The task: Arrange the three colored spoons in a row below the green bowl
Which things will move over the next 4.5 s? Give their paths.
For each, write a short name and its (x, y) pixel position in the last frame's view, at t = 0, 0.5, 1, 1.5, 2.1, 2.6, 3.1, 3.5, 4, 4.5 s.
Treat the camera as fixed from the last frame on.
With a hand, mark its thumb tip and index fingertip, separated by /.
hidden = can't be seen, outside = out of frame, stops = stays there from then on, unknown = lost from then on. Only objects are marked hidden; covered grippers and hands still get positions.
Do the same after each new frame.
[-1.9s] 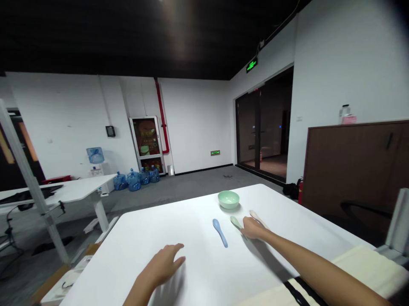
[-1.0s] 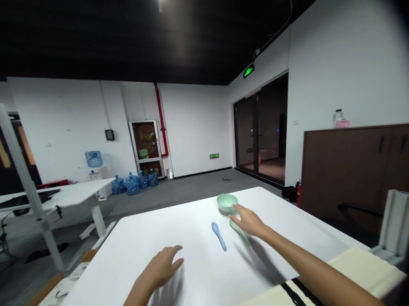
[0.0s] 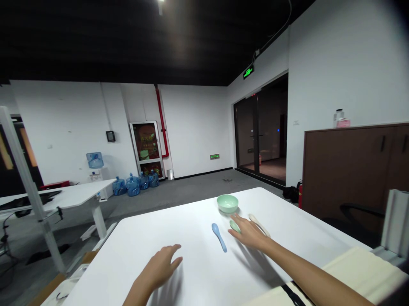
beige spoon: (259, 224) (257, 222) (256, 221) (258, 223) (237, 201) (229, 205) stops
right hand: (231, 230)/(231, 216) (234, 218)/(233, 213) (256, 223)/(263, 224) (263, 229)/(263, 226) (242, 204)/(244, 205) (230, 205)/(233, 203) (232, 202)/(235, 206) (239, 207)/(241, 203) (244, 223)/(246, 214) (243, 217)/(244, 213)

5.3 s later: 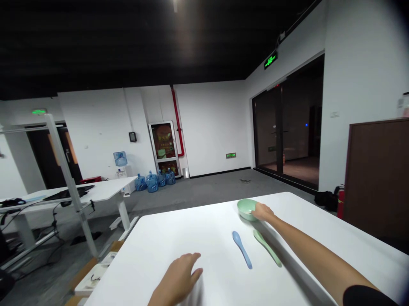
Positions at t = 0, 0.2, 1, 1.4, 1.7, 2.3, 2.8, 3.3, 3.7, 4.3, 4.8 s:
beige spoon: (251, 212) (250, 211) (231, 242) (230, 247) (230, 247) (232, 251) stops
blue spoon: (242, 248) (242, 248) (242, 248) (242, 248) (242, 248) (247, 250) (287, 236) (296, 240) (294, 241) hidden hidden

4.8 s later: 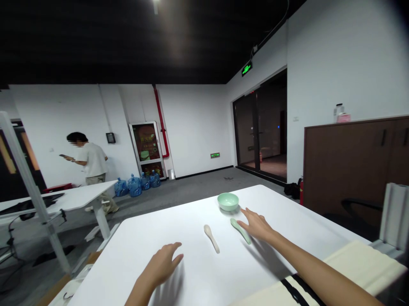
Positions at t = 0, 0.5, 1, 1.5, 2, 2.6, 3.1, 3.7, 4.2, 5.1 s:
beige spoon: (212, 238) (212, 238) (212, 238) (212, 238) (220, 219) (229, 200) (231, 204) stops
right hand: (239, 221)/(241, 209) (238, 221)/(241, 210) (239, 223)/(241, 212) (219, 226)/(226, 227) unknown

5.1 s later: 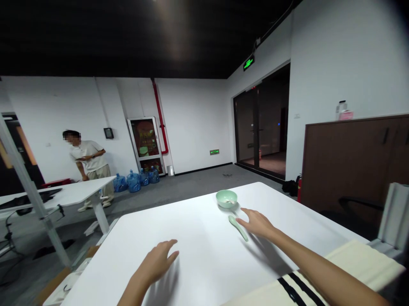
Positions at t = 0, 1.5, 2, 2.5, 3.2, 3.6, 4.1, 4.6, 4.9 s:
beige spoon: (229, 202) (224, 194) (237, 210) (241, 220) stops
green spoon: (238, 227) (238, 227) (238, 227) (238, 227) (236, 225) (232, 225) (223, 229) (223, 230) (225, 232)
right hand: (238, 218)/(241, 209) (227, 197)/(230, 199) (240, 219)/(245, 224) (246, 228)/(248, 228) (239, 223)/(242, 224) (236, 229)/(237, 227) (228, 235)/(230, 235) (222, 227)/(228, 229) (228, 214)/(230, 208)

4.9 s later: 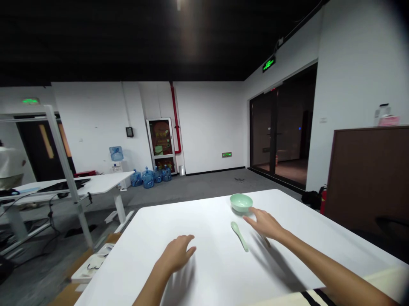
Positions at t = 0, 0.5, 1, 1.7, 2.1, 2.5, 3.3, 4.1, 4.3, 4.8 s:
beige spoon: (256, 225) (256, 225) (256, 225) (258, 227) (257, 224) (248, 198) (243, 205) stops
right hand: (246, 217)/(247, 212) (253, 227)/(254, 214) (253, 227)/(254, 215) (260, 233)/(264, 229) (262, 230)/(263, 229) (253, 203)/(256, 205) (244, 204)/(247, 202) (246, 204)/(251, 203) (250, 214)/(251, 208) (252, 224)/(253, 216)

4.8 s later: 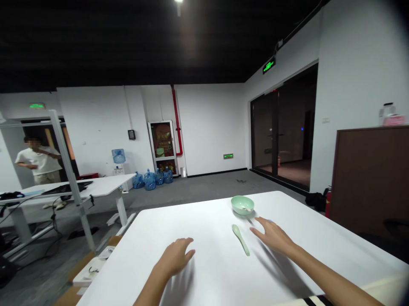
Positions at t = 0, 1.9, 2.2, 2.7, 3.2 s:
beige spoon: (246, 209) (242, 205) (251, 199) (276, 214) (284, 226)
right hand: (253, 228)/(253, 219) (241, 205)/(246, 204) (251, 201)/(257, 207) (281, 220)/(285, 224) (290, 233)/(291, 233)

